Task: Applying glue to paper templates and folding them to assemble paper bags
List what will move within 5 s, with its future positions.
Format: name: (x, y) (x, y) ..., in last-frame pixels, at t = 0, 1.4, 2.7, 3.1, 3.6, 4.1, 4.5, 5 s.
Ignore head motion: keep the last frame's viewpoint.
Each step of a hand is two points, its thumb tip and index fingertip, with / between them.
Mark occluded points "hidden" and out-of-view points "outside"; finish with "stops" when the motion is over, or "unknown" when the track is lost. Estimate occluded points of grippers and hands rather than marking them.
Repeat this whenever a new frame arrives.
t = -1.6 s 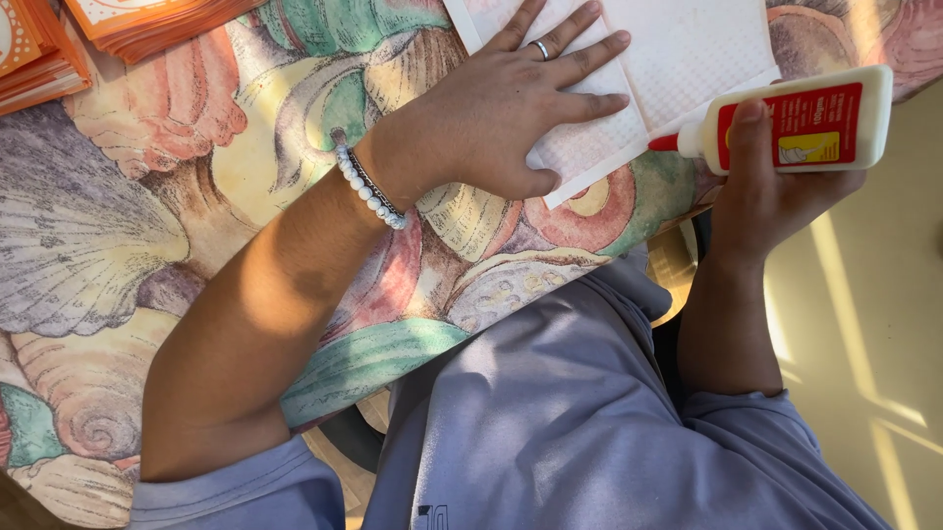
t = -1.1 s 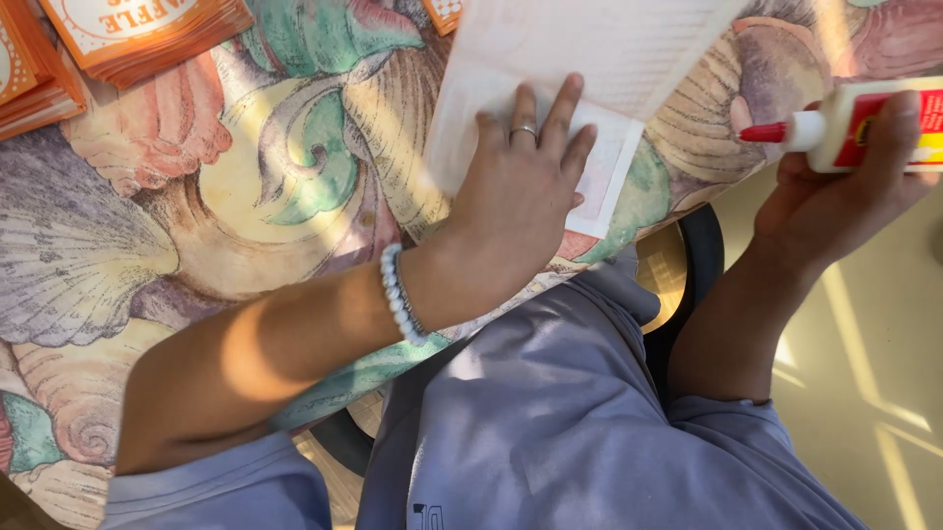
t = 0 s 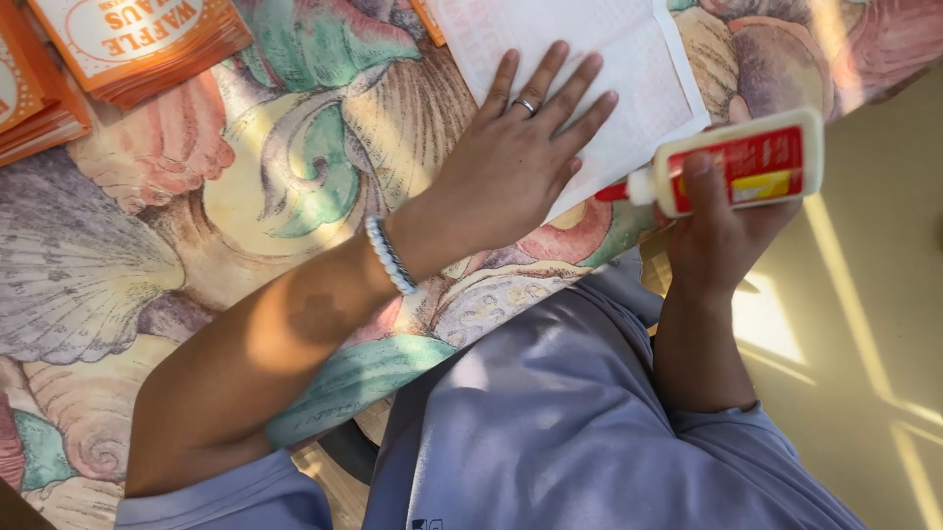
white glue bottle with red nozzle: (732, 166) (660, 205) (779, 150) (798, 142) (859, 26) (891, 33) stops
orange and white Waffle Haus paper bag template: (575, 66) (574, 69) (574, 69) (574, 69) (574, 69) (574, 69) (627, 116) (576, 191)
left hand: (584, 161)/(613, 100) (543, 201)/(591, 126) (538, 204)/(590, 124) (538, 203)/(589, 124) (551, 187)/(594, 133) (533, 192)/(601, 175) (556, 194)/(605, 192) (568, 106)/(581, 174)
right hand: (696, 151)/(738, 116) (639, 174)/(679, 156) (770, 122)/(815, 134) (790, 111)/(821, 125) outside/(874, 8) (680, 57)/outside (676, 43)/outside (628, 115)/(605, 86)

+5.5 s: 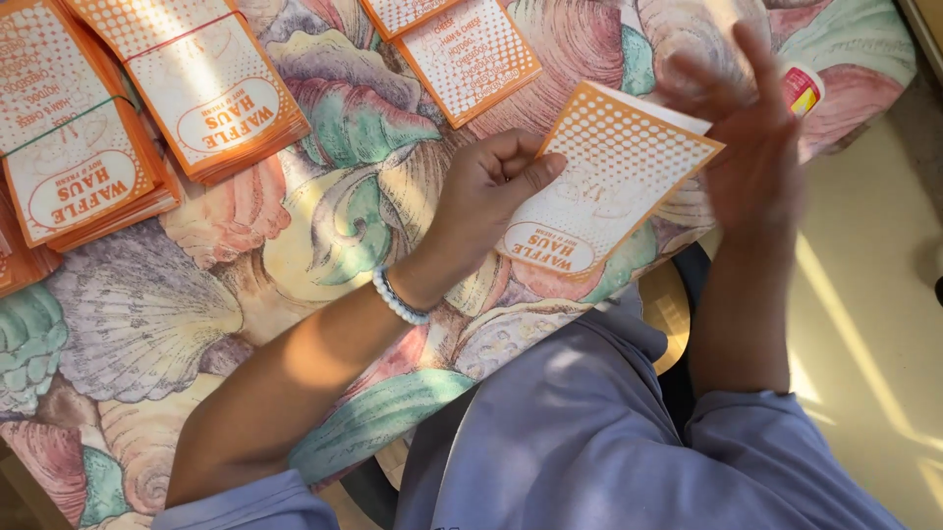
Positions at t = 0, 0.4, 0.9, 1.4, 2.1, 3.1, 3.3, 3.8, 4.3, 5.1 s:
orange and white Waffle Haus paper bag template: (607, 184) (615, 194) (617, 224) (608, 223) (588, 172) (610, 177) (612, 179) (606, 185) (578, 213) (582, 209)
left hand: (562, 166)/(565, 166) (590, 190)/(586, 153) (600, 207)/(611, 187) (580, 195)/(589, 179) (503, 138)/(507, 117) (523, 123)/(521, 128) (523, 123)/(523, 123) (521, 133)/(519, 130) (535, 291)/(532, 212) (515, 288)/(510, 216)
right hand: (759, 140)/(724, 40) (634, 179)/(749, 73) (672, 196)/(848, 103) (663, 193)/(819, 102) (590, 232)/(655, 107) (703, 162)/(838, 89) (712, 154)/(854, 92) (704, 138)/(821, 61) (603, 155)/(598, 142) (653, 149)/(626, 136)

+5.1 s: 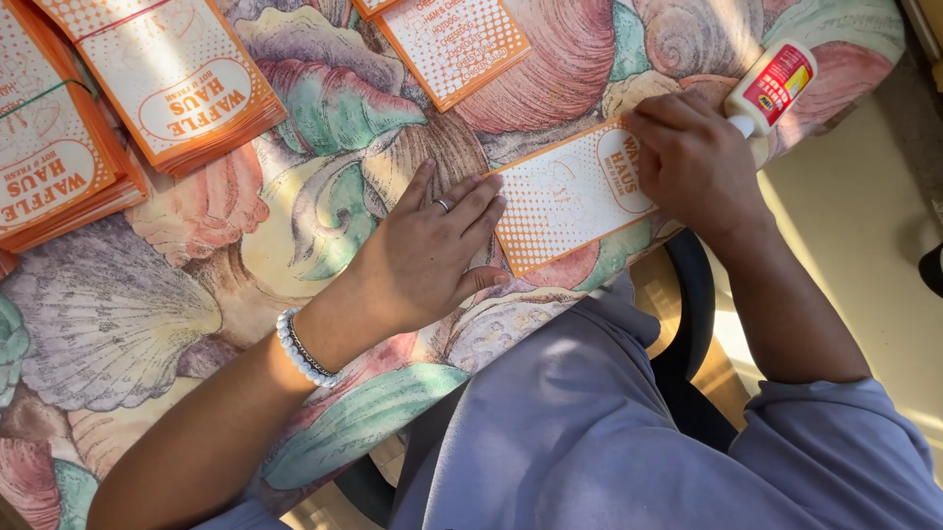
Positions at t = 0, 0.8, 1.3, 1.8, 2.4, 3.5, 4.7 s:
white glue bottle with red nozzle: (772, 85) (772, 85) (772, 85) (772, 85) (772, 85) (759, 112) (517, 248)
orange and white Waffle Haus paper bag template: (575, 196) (575, 196) (705, 130) outside outside (835, 33) (835, 33)
left hand: (510, 276)/(503, 202) (534, 276)/(533, 196) (575, 391)/(604, 317) (563, 367)/(591, 301) (562, 363)/(591, 300) (559, 329)/(578, 271) (534, 263)/(538, 220)
right hand: (648, 130)/(621, 117) (677, 156)/(686, 134) (732, 145)/(784, 95) outside (786, 12)/(845, 17) (738, 113)/(724, 93) (542, 245)/(553, 240)

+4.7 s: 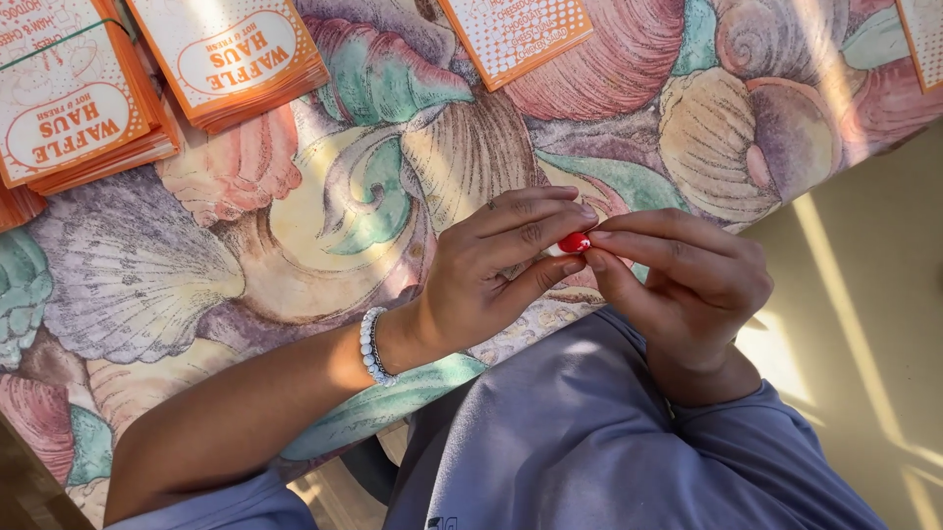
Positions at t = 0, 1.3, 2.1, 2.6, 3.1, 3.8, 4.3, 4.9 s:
white glue bottle with red nozzle: (569, 244) (573, 246) (565, 225) (567, 227) (576, 224) (572, 219) (749, 74) (747, 85)
orange and white Waffle Haus paper bag template: (519, 29) (519, 29) (519, 29) (519, 29) (519, 29) (519, 29) (519, 29) outside
left hand: (579, 262)/(590, 216) (594, 281)/(586, 237) (575, 240)/(596, 210) (571, 239)/(600, 214) (569, 235)/(597, 210) (592, 227)/(607, 195) (531, 98)/(508, 24) (493, 54)/(490, 74)
right hand: (588, 243)/(601, 239) (612, 216)/(622, 221) (596, 224)/(615, 226) (691, 191)/(678, 202) (785, 178)/(755, 182) (759, 220)/(833, 115) (673, 101)/(748, 49) (683, 89)/(736, 69)

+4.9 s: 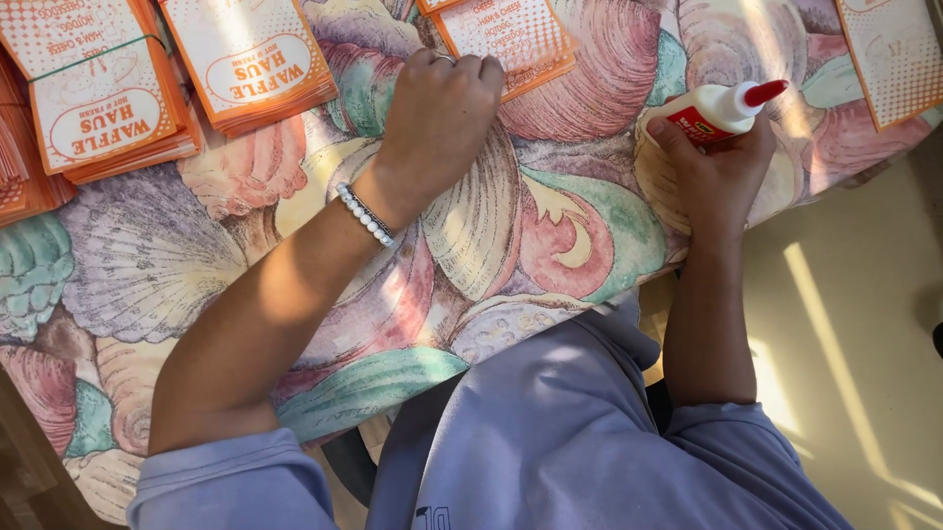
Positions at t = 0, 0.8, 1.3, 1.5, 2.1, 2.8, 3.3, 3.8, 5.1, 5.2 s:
white glue bottle with red nozzle: (707, 116) (706, 237) (650, 241) (648, 243) (658, 253) (734, 230) (800, 184) (768, 217) (700, 249) (692, 248)
orange and white Waffle Haus paper bag template: (501, 32) (611, 106) (613, 110) (615, 112) (620, 127) (607, 119) (609, 149) (605, 152) (591, 155) (591, 155)
left hand: (481, 80)/(478, 97) (571, 187)/(562, 198) (567, 190)/(563, 190) (570, 182)/(564, 183) (561, 122)/(660, 65) (567, 204)/(602, 157) (559, 219)/(597, 176) (583, 220)/(603, 160) (541, 265)/(593, 201) (541, 266)/(593, 202)
right hand: (652, 118)/(699, 103) (648, 260)/(677, 244) (612, 256)/(628, 229) (605, 266)/(602, 210) (631, 283)/(608, 212) (718, 270)/(678, 203) (760, 209)/(848, 172) (745, 234)/(812, 184) (677, 246)/(712, 223) (666, 247)/(700, 222)

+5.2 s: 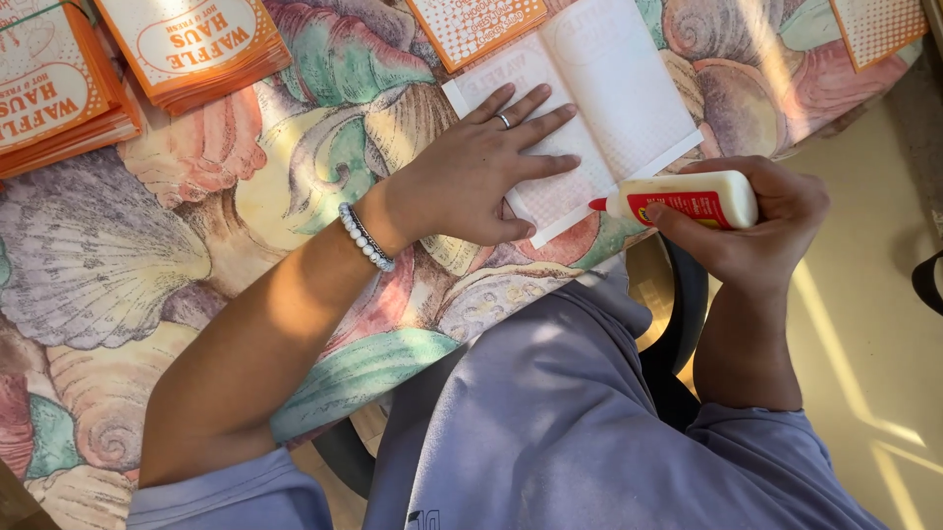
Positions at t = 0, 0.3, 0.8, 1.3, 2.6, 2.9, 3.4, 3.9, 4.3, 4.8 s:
white glue bottle with red nozzle: (684, 202) (673, 191) (682, 172) (661, 202) (629, 242) (698, 202) (701, 205) (672, 214) (647, 221) (682, 201)
right hand: (657, 204)/(690, 174) (637, 203)/(694, 144) (619, 190)/(664, 155) (613, 196)/(653, 178) (587, 227)/(621, 209) (649, 185)/(680, 181) (651, 186)/(691, 187) (626, 191)/(663, 181) (611, 203)/(651, 192) (650, 185)/(701, 176)

